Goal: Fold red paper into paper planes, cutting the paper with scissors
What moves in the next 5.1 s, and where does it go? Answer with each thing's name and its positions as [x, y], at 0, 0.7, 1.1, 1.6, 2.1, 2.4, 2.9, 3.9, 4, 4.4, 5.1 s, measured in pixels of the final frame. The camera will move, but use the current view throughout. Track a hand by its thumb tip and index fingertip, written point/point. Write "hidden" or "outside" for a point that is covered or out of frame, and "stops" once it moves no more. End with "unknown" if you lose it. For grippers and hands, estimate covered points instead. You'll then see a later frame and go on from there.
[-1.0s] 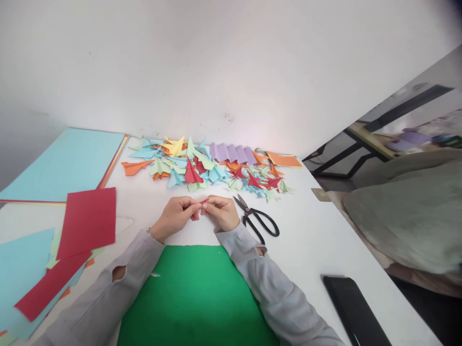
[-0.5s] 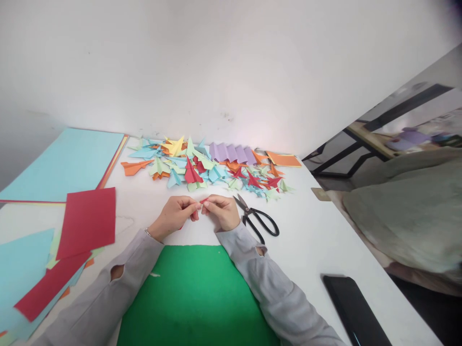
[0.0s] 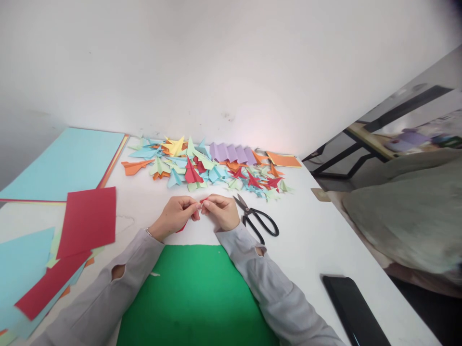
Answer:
partly folded red paper plane: [193, 211] [192, 214] [190, 217] stops

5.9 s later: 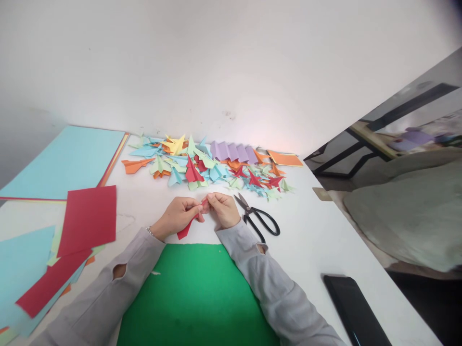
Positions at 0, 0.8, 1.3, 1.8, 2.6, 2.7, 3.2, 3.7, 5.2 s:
partly folded red paper plane: [193, 217] [195, 214] [197, 212] [199, 208] [198, 207] [198, 208] [200, 209] stops
right hand: [207, 193]/[202, 203] [206, 196]/[208, 202] [206, 195]/[208, 201] [202, 203]/[205, 206] [202, 205]/[204, 206] [202, 205]/[206, 207] [204, 207]/[208, 210] [209, 197]/[204, 206] [216, 190]/[205, 200]

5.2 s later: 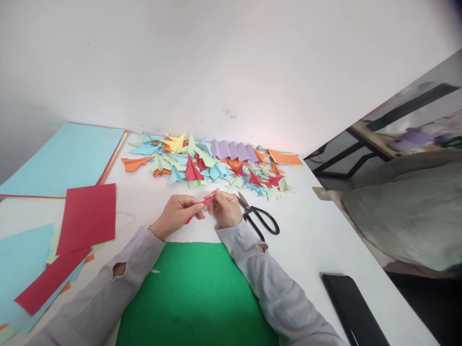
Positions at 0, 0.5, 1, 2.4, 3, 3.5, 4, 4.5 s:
left hand: [206, 204]/[205, 213] [204, 205]/[206, 209] [203, 206]/[208, 209] [205, 204]/[207, 206] [204, 204]/[206, 203] [202, 203]/[203, 204] stops
right hand: [216, 188]/[205, 199] [202, 204]/[203, 200] [202, 206]/[204, 203] [212, 195]/[205, 198] [204, 203]/[203, 200] [201, 206]/[203, 202] [201, 204]/[202, 201] [203, 201]/[204, 200]

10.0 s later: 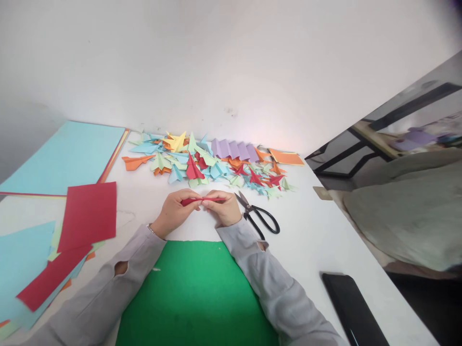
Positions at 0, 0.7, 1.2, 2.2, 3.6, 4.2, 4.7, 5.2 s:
left hand: [204, 202]/[204, 202] [200, 192]/[204, 196] [196, 189]/[201, 188] [205, 204]/[203, 192] [202, 199]/[198, 199] stops
right hand: [200, 204]/[203, 199] [211, 192]/[213, 194] [214, 188]/[217, 194] [204, 195]/[195, 189] [199, 199]/[202, 198] stops

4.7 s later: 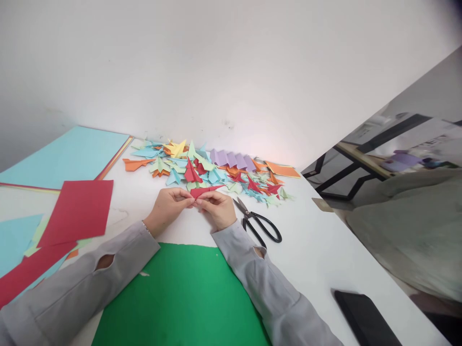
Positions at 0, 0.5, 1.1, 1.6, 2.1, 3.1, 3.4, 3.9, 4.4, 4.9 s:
left hand: [200, 199]/[194, 200] [199, 199]/[194, 199] [198, 200]/[195, 199] [198, 199]/[195, 199] [201, 201]/[196, 199] [200, 201]/[194, 199] [202, 200]/[193, 200] [201, 202]/[193, 201] [199, 202]/[192, 200] [195, 201]/[183, 191]

